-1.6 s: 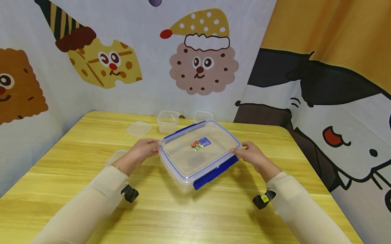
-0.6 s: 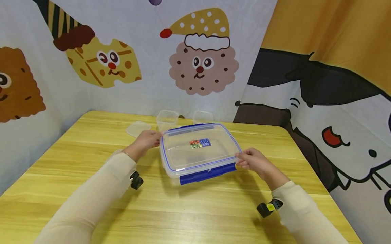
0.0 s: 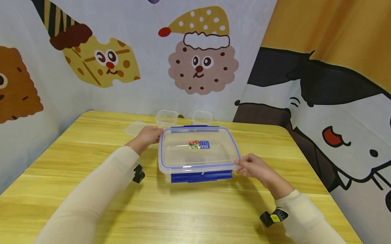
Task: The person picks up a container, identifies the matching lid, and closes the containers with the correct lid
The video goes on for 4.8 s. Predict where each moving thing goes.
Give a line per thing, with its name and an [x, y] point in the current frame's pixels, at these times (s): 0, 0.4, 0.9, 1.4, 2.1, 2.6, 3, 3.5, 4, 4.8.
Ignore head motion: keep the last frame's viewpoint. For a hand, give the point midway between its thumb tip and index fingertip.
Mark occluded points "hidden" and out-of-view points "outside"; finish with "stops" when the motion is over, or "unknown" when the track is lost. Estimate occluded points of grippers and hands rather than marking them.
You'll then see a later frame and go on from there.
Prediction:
left hand: [165, 130] [164, 132] [163, 144] [162, 146] [166, 143] [168, 141] [168, 141] [166, 145] [172, 155] [180, 171]
right hand: [239, 163] [238, 161] [239, 157] [237, 153] [239, 155] [240, 157] [242, 155] [247, 153] [245, 159] [231, 174]

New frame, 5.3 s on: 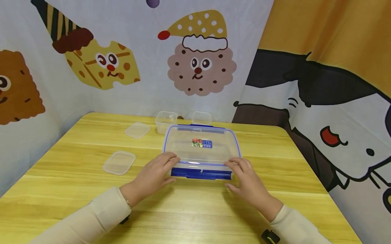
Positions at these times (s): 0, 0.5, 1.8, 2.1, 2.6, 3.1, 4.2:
left hand: [179, 170] [179, 170] [179, 167] [180, 166] [180, 165] [179, 164] [171, 150]
right hand: [226, 175] [226, 174] [225, 171] [225, 170] [225, 170] [225, 168] [233, 158]

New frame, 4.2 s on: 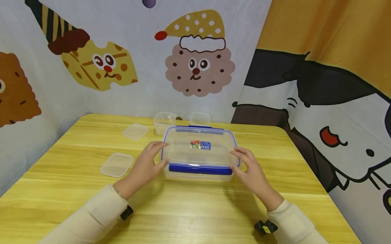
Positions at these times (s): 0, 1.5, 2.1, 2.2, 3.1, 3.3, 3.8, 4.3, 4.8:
large clear container with blue-latched lid: [200, 150] [201, 151] [201, 151] [201, 151] [201, 152] [202, 152] [208, 148] [216, 145] [225, 141]
left hand: [169, 152] [160, 152] [162, 153] [162, 153] [164, 154] [165, 154] [169, 151] [179, 148] [187, 144]
right hand: [231, 160] [241, 158] [240, 161] [240, 161] [239, 161] [240, 162] [247, 159] [256, 156] [264, 151]

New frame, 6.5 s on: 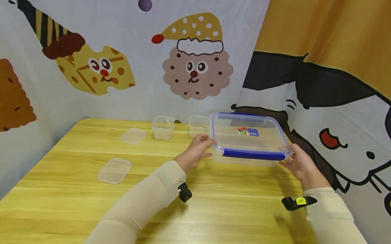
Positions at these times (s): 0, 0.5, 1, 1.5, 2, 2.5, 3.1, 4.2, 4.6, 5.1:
large clear container with blue-latched lid: [247, 138] [251, 137] [256, 137] [259, 137] [261, 138] [261, 139] stops
left hand: [214, 138] [219, 137] [226, 138] [229, 137] [231, 136] [232, 138] [231, 139] [219, 134] [210, 132] [198, 129]
right hand: [287, 145] [288, 143] [293, 142] [294, 142] [296, 143] unknown

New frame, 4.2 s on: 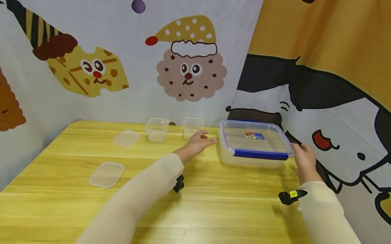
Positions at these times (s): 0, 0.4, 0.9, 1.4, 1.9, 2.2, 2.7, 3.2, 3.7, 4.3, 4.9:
left hand: [213, 136] [204, 134] [193, 131] [183, 126] [179, 124] [178, 123] [179, 122] [181, 123] [181, 124] [183, 124] [185, 127]
right hand: [301, 143] [299, 140] [289, 134] [271, 128] [245, 123] [230, 119] [215, 117] [211, 120] [210, 124] [206, 127] [204, 129]

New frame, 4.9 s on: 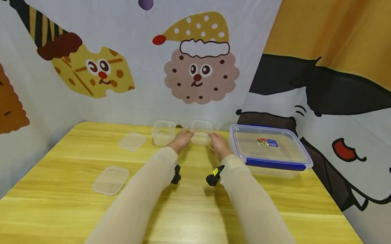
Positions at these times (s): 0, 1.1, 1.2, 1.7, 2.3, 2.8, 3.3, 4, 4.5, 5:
small clear square container: [201, 133] [201, 132] [201, 133] [200, 135] [199, 139] [202, 145] [200, 155] [199, 168] [199, 174] [198, 176]
left hand: [192, 131] [193, 130] [193, 131] [192, 133] [190, 137] [191, 144] [189, 154] [188, 167] [187, 172] [186, 175]
right hand: [213, 133] [212, 134] [212, 135] [211, 137] [212, 139] [215, 145] [214, 156] [215, 168] [214, 174] [213, 176]

